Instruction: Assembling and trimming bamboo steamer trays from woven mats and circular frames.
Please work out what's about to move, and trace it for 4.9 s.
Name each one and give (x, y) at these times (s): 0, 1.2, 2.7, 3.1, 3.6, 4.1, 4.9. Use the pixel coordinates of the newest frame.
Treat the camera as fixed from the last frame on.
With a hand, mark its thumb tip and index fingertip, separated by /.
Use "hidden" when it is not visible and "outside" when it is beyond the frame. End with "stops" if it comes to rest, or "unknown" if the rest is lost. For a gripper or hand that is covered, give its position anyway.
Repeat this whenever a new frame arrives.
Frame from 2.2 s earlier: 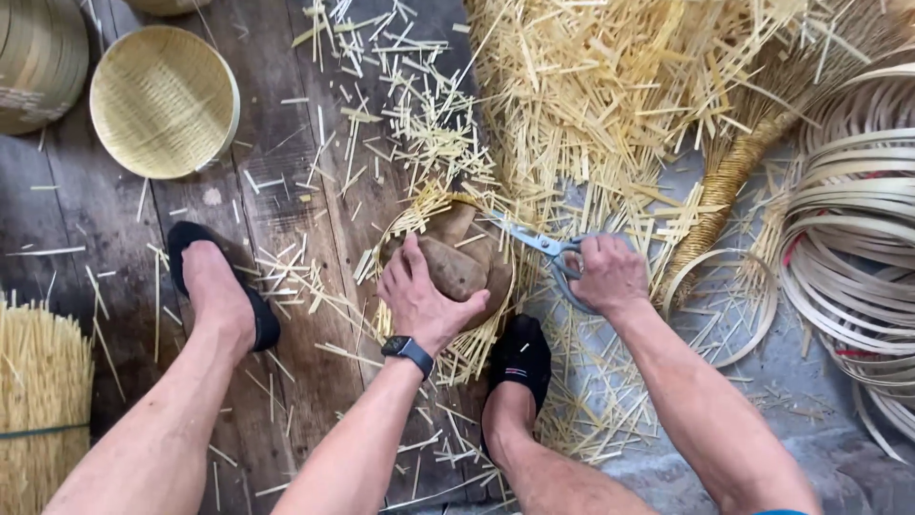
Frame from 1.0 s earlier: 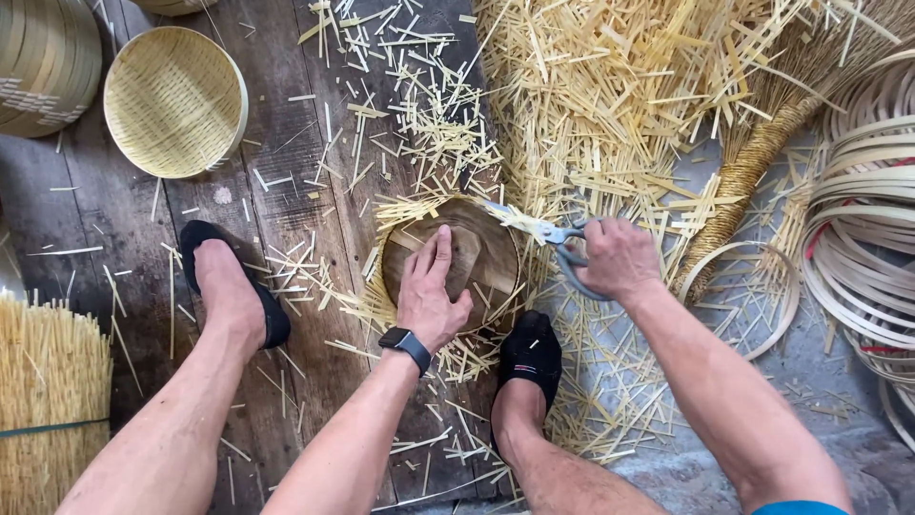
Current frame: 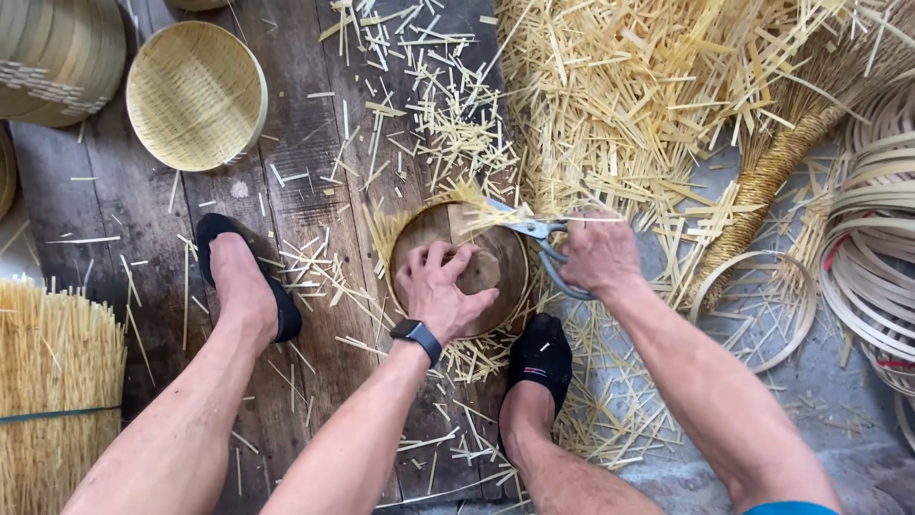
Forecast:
large metal scissors: (540, 229) (538, 229) (577, 213) (617, 196) stops
round wooden mold with handle: (462, 267) (460, 274) (463, 281) (478, 293) (475, 288) (475, 288) (492, 268)
round woven bamboo tray: (459, 269) (458, 275) (462, 282) (479, 292) (475, 288) (476, 290) (482, 257)
left hand: (491, 298)/(472, 252) (480, 298)/(442, 220) (461, 299)/(483, 242) (481, 220)/(470, 222) (421, 239)/(408, 237) (410, 280)/(409, 281) (460, 305)/(438, 258)
right hand: (571, 249)/(585, 227) (558, 247)/(580, 231) (569, 243)/(605, 250) (538, 276)/(548, 262) (536, 291)/(547, 283) (536, 291)/(536, 285) (504, 296)/(533, 252)

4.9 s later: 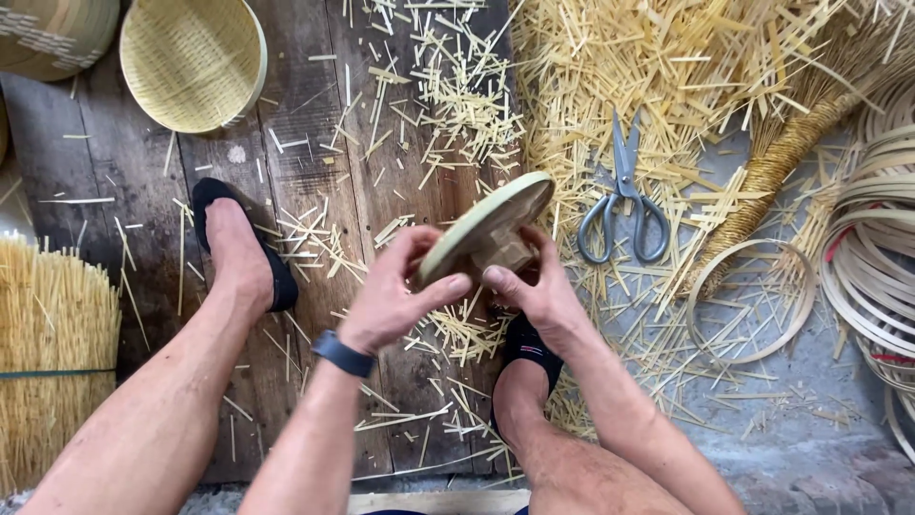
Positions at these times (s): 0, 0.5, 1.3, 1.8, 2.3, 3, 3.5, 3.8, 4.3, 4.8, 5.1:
round wooden mold with handle: (489, 240) (565, 243) (598, 247) (590, 243) (545, 224) (434, 230) (419, 236) (419, 236) (419, 236) hidden hidden
round woven bamboo tray: (479, 226) (440, 236) (295, 91) (157, 39) (122, 53) stops
woven bamboo mat: hidden hidden hidden hidden outside outside outside outside outside (426, 255) (426, 256)
left hand: (454, 278)/(435, 231) (370, 203)/(382, 216) (311, 182)/(324, 166) (218, 133)/(227, 110) (332, 144)/(317, 125) (161, 198)/(196, 193) (177, 195)/(207, 198) (171, 198)/(202, 199) (169, 209)/(187, 199) (420, 322)/(414, 292) (366, 264)/(361, 249)
right hand: (499, 270)/(531, 231) (590, 277)/(580, 222) (581, 268)/(633, 221) (584, 271)/(638, 223) (588, 242)/(601, 202) (503, 242)/(492, 248) (501, 245)/(491, 256) (513, 253)/(504, 258) (515, 237)/(503, 239) (507, 257)/(512, 239) (502, 254)/(507, 235)

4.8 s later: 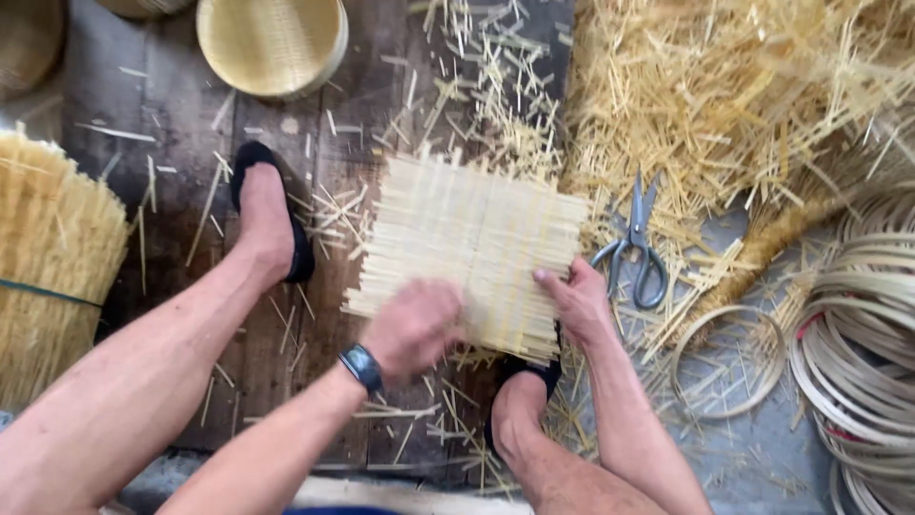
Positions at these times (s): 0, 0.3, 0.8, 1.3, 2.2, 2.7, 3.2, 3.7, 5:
woven bamboo mat: (469, 255) (463, 257) (467, 239) (484, 262) (484, 262) (484, 262) (484, 262) (484, 262) (487, 249)
thin bamboo hoop: (729, 362) (729, 362) (756, 365) (589, 299) (476, 333) (470, 299) (480, 263) stops
left hand: (447, 317)/(448, 288) (399, 253)/(392, 239) (403, 230)/(378, 202) (447, 148)/(487, 182) (451, 197)/(432, 228) (430, 195)/(430, 221) (416, 234)/(424, 203) (423, 237)/(414, 231) (470, 188)/(469, 182)
right hand: (536, 273)/(540, 258) (533, 269)/(538, 253) (685, 365)/(716, 369) (661, 345)/(654, 318) (626, 201)/(637, 255) (619, 212)/(604, 254) (556, 256)/(564, 246) (560, 246)/(568, 239) (477, 292)/(499, 237)

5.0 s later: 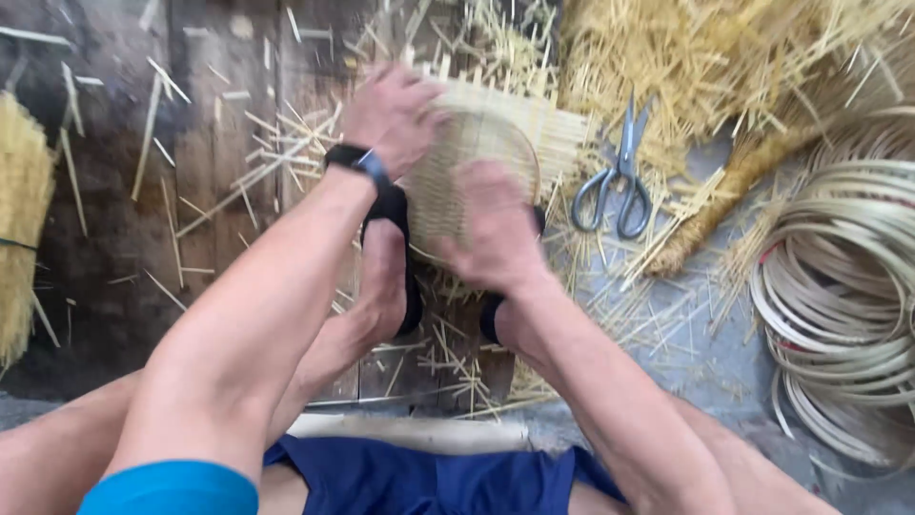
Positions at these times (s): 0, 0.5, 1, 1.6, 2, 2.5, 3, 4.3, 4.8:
large metal scissors: (625, 166) (625, 166) (625, 166) (625, 166) (625, 166) (600, 177) (589, 218) (554, 202) (539, 188)
round wooden mold with handle: hidden hidden hidden hidden (490, 129) (449, 161) (466, 177) (484, 183) (488, 198)
woven bamboo mat: (472, 179) (473, 165) (463, 174) (467, 180) (538, 151) (503, 154) (501, 156) (536, 172) (541, 184)
thin bamboo hoop: (466, 189) (472, 198) (453, 200) (452, 200) (491, 133) (449, 163) (466, 178) (483, 186) (486, 199)
left hand: (438, 122)/(435, 116) (476, 131)/(480, 130) (477, 115)/(458, 137) (463, 125)/(440, 140) (493, 172)/(485, 147) (488, 192)/(418, 145) (480, 232)/(486, 159) (503, 209)/(462, 143) (490, 232)/(499, 151)
right hand: (448, 235)/(470, 176) (457, 214)/(457, 177) (494, 130)/(497, 143) (511, 136)/(500, 165) (709, 158)/(723, 166) (580, 228)/(612, 216) (570, 246)/(576, 246) (572, 215)/(593, 215) (559, 209)/(588, 202)

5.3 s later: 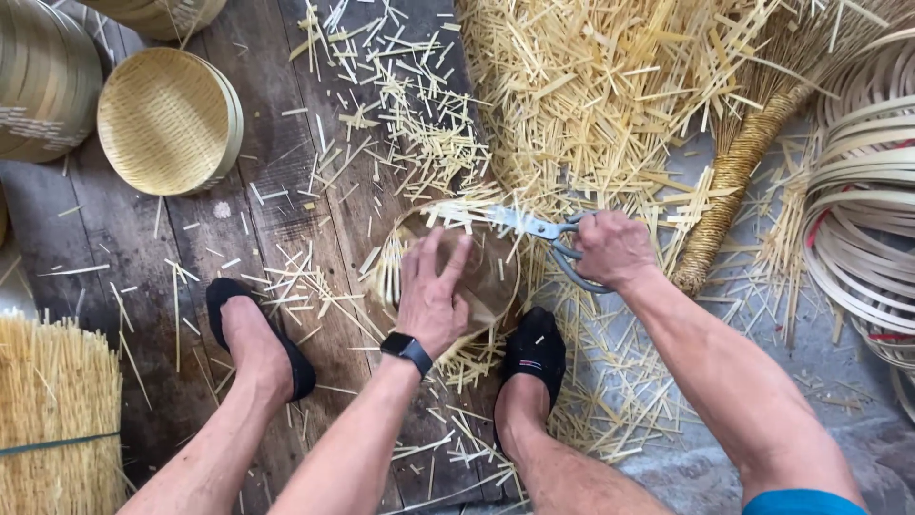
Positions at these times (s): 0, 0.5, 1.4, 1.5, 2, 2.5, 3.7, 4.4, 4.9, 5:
large metal scissors: (548, 230) (549, 232) (520, 236) (522, 236) (521, 236) (528, 241) (529, 238) (600, 200) (618, 200) (618, 200)
round wooden mold with handle: (452, 272) (453, 270) (446, 283) (447, 282) (444, 278) (437, 282) (435, 281) (451, 286) (466, 288) (467, 286)
woven bamboo mat: (449, 272) (451, 271) (444, 283) (444, 282) (441, 277) (436, 281) (433, 281) (449, 286) (466, 288) (467, 286)
thin bamboo hoop: (450, 272) (452, 270) (445, 283) (446, 282) (443, 278) (436, 282) (433, 281) (449, 286) (466, 288) (467, 286)
left hand: (458, 298)/(467, 232) (435, 300)/(472, 243) (465, 323)/(483, 283) (460, 325)/(481, 285) (475, 303)/(417, 232) (456, 320)/(434, 231) (438, 321)/(464, 268) (447, 261)/(431, 231) (470, 221)/(456, 220) (471, 221)/(457, 221)
right hand: (577, 237)/(593, 233) (571, 241)/(592, 236) (547, 253)/(566, 233) (556, 246)/(569, 238) (552, 249)/(573, 233) (551, 247)/(577, 239) (555, 250)/(577, 244) (587, 244)/(620, 235) (520, 269)/(527, 269) (520, 268)/(527, 272)

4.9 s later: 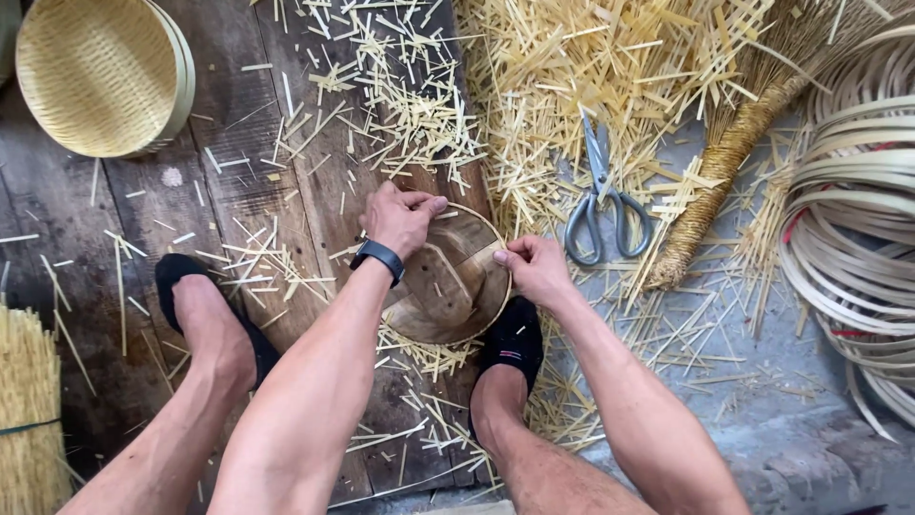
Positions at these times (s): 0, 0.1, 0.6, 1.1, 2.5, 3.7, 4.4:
round wooden mold with handle: (440, 275) (441, 272) (434, 275) (422, 252) (541, 274) (464, 265) (377, 247)
woven bamboo mat: (440, 275) (441, 272) (434, 275) (422, 252) (372, 254) (35, 46) (35, 46)
thin bamboo hoop: (440, 275) (441, 272) (434, 275) (422, 252) (372, 254) (35, 46) (35, 46)
left hand: (446, 202)/(432, 200) (447, 202)/(433, 201) (373, 257)/(369, 257) (383, 287)/(396, 281) (448, 290)/(421, 234) (255, 158)/(247, 138) (129, 293)/(166, 290)
right hand: (497, 254)/(504, 254) (497, 253)/(504, 257) (498, 273)/(503, 267) (480, 284)/(477, 292) (580, 273)/(557, 252) (542, 258)/(512, 223) (442, 272)/(433, 276)

